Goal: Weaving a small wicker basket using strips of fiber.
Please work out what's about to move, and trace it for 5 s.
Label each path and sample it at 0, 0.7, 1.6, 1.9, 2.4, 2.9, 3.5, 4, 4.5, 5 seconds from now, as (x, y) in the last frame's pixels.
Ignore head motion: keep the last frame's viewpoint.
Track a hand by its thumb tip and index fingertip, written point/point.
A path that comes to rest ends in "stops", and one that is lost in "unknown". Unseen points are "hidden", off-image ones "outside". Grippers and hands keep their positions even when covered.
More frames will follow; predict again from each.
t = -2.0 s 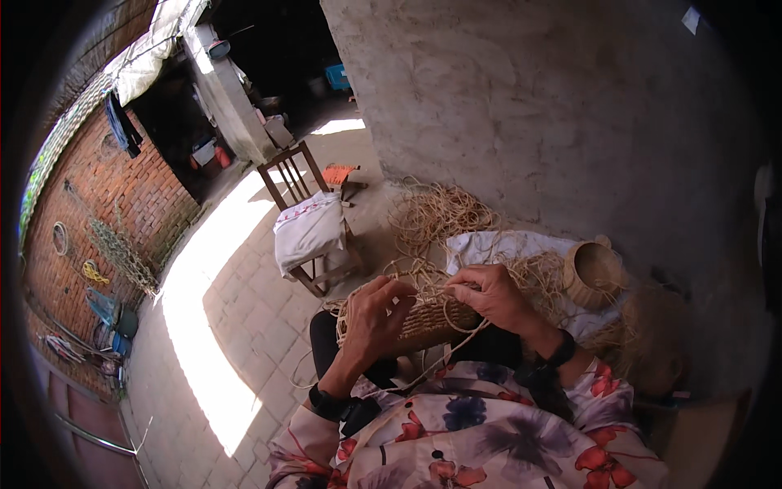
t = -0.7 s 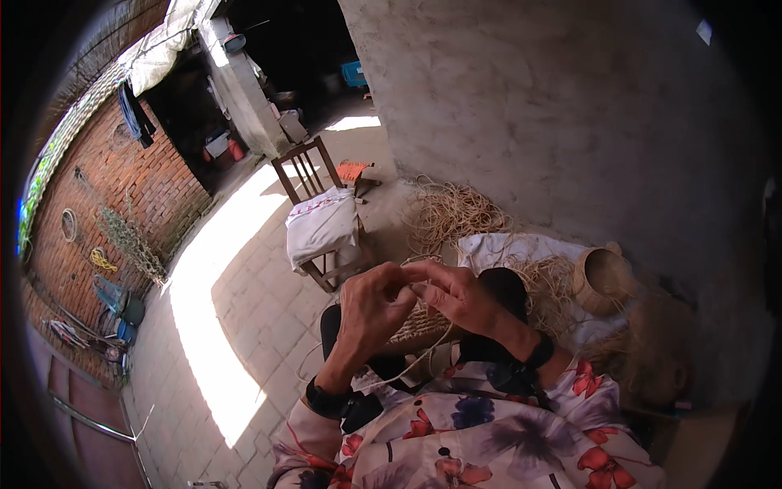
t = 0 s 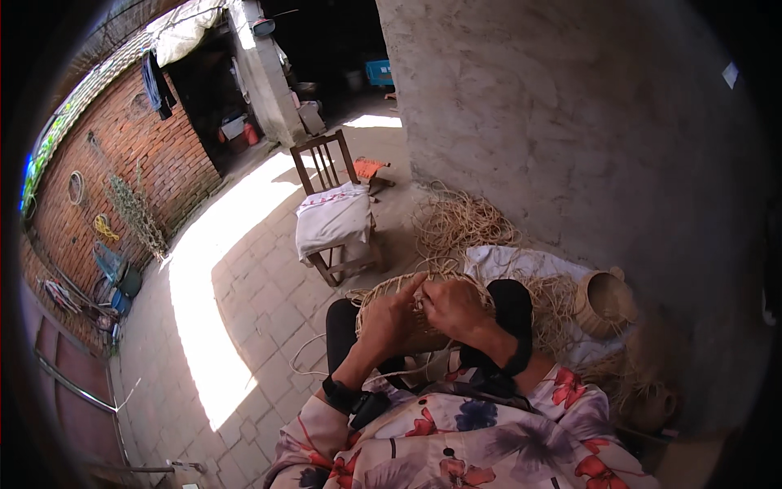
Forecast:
partly woven wicker basket: (422, 308) (408, 315) (411, 312) (413, 312) (439, 320) (431, 316) stops
fiber weaving strand: (419, 298) (388, 294) (355, 304) (383, 302) (402, 318) (359, 321) (322, 322) (385, 322) (323, 345) (349, 330)
left hand: (409, 309)/(420, 274) (370, 293)/(361, 268) (335, 307)/(333, 291) (373, 309)/(375, 310) (390, 321)/(388, 314) (338, 324)/(333, 314) (277, 325)/(271, 313) (377, 326)/(376, 320) (277, 348)/(277, 342) (325, 333)/(326, 332)
right hand: (424, 298)/(431, 297) (401, 298)/(399, 293) (444, 282)/(445, 271) (472, 283)/(471, 277) (490, 278)/(486, 282) (513, 287)/(512, 289) stops

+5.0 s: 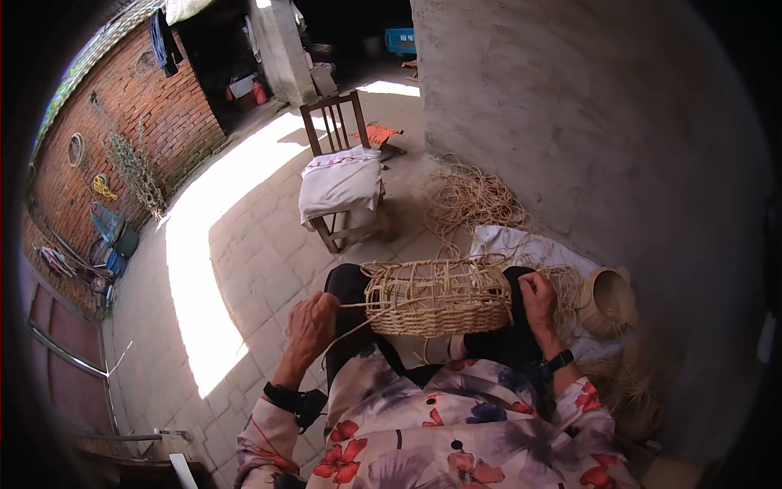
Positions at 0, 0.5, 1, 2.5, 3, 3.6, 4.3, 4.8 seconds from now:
partly woven wicker basket: (437, 297) (434, 297) (441, 296) (421, 297) (424, 300) (434, 303) (435, 303) (438, 298)
fiber weaving strand: (351, 306) (338, 335) (440, 307) (407, 305) (394, 311) (360, 337) (390, 321) (421, 309)
left hand: (324, 308)/(326, 306) (316, 313)/(314, 306) (415, 313)/(418, 308) (379, 318)/(382, 310) (371, 320)/(376, 307) (416, 332)/(422, 319) (377, 333)/(371, 323) (402, 315)/(404, 300)
right hand: (524, 280)/(524, 280) (510, 285)/(509, 282) (482, 306)/(473, 301) (449, 308)/(433, 298) (471, 285)/(461, 267) (504, 286)/(496, 275) (477, 319)/(462, 308) (429, 334)/(415, 298)

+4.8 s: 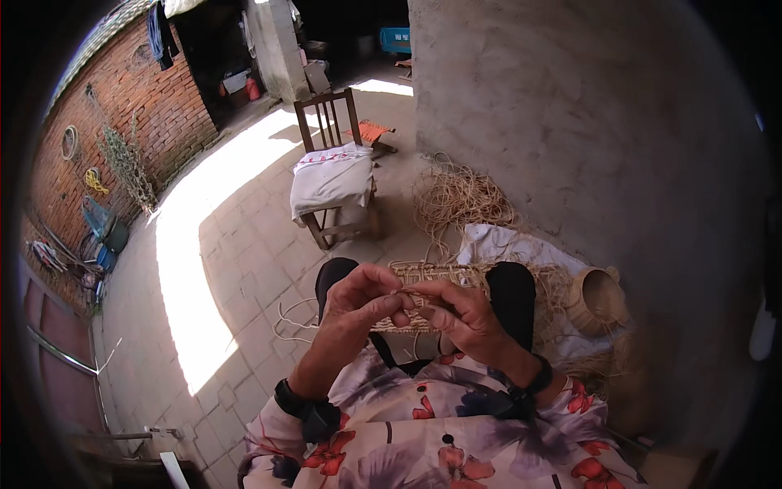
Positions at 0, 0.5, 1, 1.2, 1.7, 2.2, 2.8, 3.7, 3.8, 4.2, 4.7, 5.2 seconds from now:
partly woven wicker basket: (430, 289) (424, 295) (417, 293) (402, 300) (413, 297) (405, 299) (411, 296) (416, 295) (416, 295) (417, 294) (418, 285) (423, 284)
fiber weaving strand: (413, 298) (428, 295) (417, 294) (385, 284) (407, 292) (431, 285) (383, 304) (407, 289) (407, 288) (422, 289) (409, 272) (369, 274)
left hand: (395, 303)/(396, 289) (400, 310)/(408, 293) (397, 302)/(409, 276) (356, 290)/(359, 270) (382, 305)/(388, 280) (418, 301)/(426, 276) (352, 314)/(352, 306) (388, 294)/(396, 274) (389, 294)/(398, 273) (409, 299)/(420, 276) (371, 281)/(370, 263) (335, 260)/(333, 251)
right hand: (421, 324)/(407, 288) (448, 300)/(446, 296) (423, 297)/(426, 290) (416, 288)/(416, 274) (416, 294)/(422, 298) (428, 286)/(434, 282) (427, 263)/(426, 257) (412, 290)/(420, 291) (410, 290)/(419, 291) (427, 291)/(434, 290) (456, 264)/(461, 259) (494, 267)/(492, 268)

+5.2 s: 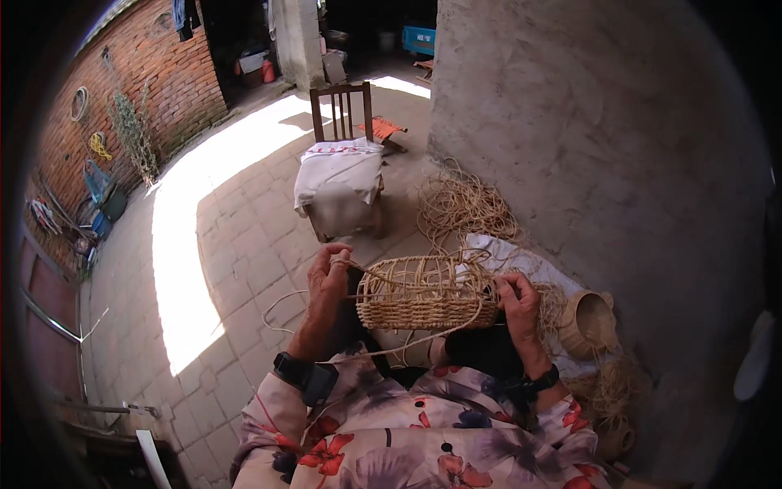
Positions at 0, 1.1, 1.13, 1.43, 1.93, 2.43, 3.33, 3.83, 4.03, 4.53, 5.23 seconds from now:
fiber weaving strand: (373, 276) (428, 293) (429, 292) (421, 300) (393, 304) (398, 300) (434, 307) (443, 301) (434, 297) (428, 301) (444, 306)
left hand: (340, 257)/(338, 248) (396, 306)/(407, 288) (400, 307)/(412, 290) (377, 302)/(381, 284) (367, 312)/(362, 310) (375, 307)/(384, 308) (425, 306)/(433, 286) (425, 308)/(445, 275) (417, 301)/(432, 275) (397, 302)/(404, 281) (434, 310)/(452, 288)
right hand: (500, 283)/(498, 284) (462, 298)/(451, 288) (462, 300)/(451, 289) (493, 299)/(483, 288) (484, 302)/(477, 288) (456, 286)/(452, 275) (438, 326)/(431, 297) (450, 302)/(452, 303) (450, 299)/(454, 290) (443, 303)/(448, 300) (446, 308)/(451, 306)

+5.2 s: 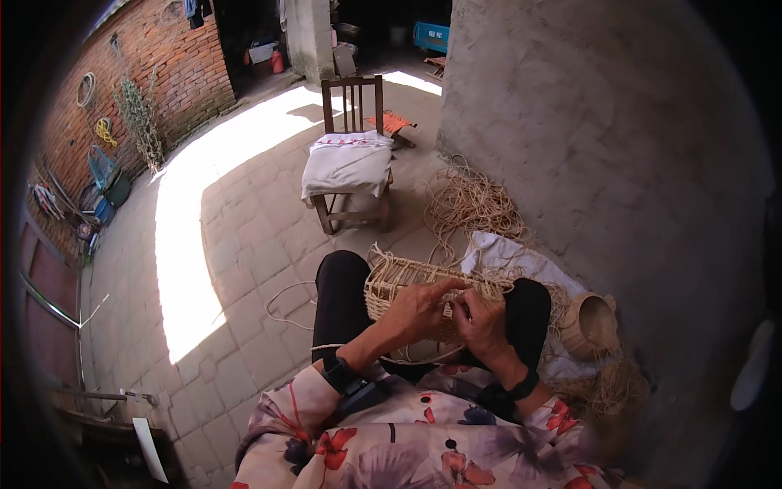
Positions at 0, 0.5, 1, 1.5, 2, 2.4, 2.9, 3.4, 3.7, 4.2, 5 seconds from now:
fiber weaving strand: (453, 300) (351, 283) (407, 285) (433, 297) (386, 265) (415, 295) (413, 290) (410, 289) (410, 284) (380, 287) (325, 304)
left hand: (443, 302)/(462, 282) (317, 272)/(315, 257) (383, 276)/(388, 264) (413, 302)/(425, 270) (366, 266)/(366, 244) (382, 283)/(387, 263) (397, 286)/(413, 264) (403, 288)/(416, 264) (400, 290)/(405, 267) (355, 285)/(355, 267) (293, 299)/(296, 283)
right hand: (455, 301)/(460, 300) (484, 270)/(486, 261) (427, 300)/(426, 284) (440, 299)/(446, 297) (408, 288)/(404, 274) (432, 297)/(438, 298) (429, 303)/(428, 300) (426, 305)/(425, 300) (426, 301)/(419, 285) (507, 260)/(506, 253) (486, 298)/(482, 287)

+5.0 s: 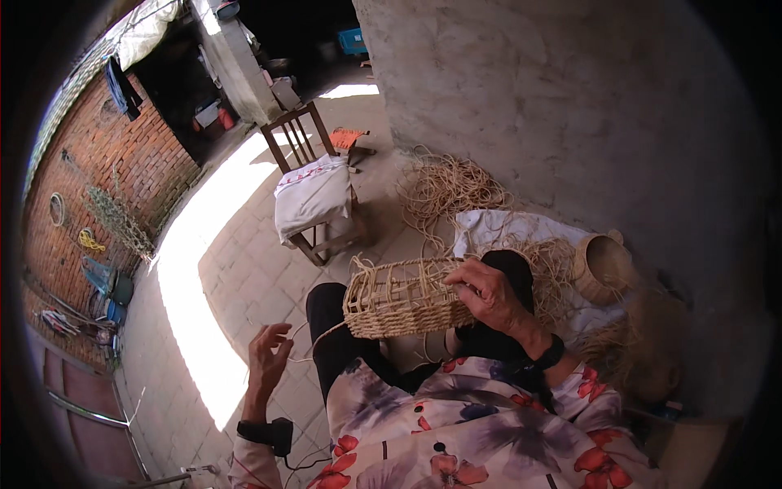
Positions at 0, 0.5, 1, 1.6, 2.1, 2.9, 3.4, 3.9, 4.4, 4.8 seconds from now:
partly woven wicker basket: (409, 298) (416, 296) (421, 292) (421, 295) (435, 292) (428, 290) (425, 287) (423, 288) (412, 290) (403, 294)
fiber weaving strand: (320, 339) (412, 309) (316, 335) stops
left hand: (290, 343)/(288, 328) (378, 322)/(383, 313) (427, 321)/(423, 279) (433, 335)/(438, 285) (428, 335)/(434, 297) (410, 338)/(415, 296) (408, 334)/(410, 291) (408, 332)/(411, 291) (423, 332)/(427, 291) (414, 337)/(396, 287)
right hand: (461, 289)/(453, 280) (467, 316)/(453, 301) (453, 314)/(450, 267) (456, 334)/(454, 285) (493, 302)/(505, 250) (467, 328)/(469, 279) (469, 317)/(472, 266) (468, 317)/(474, 276) (455, 324)/(458, 278) (464, 309)/(471, 270)

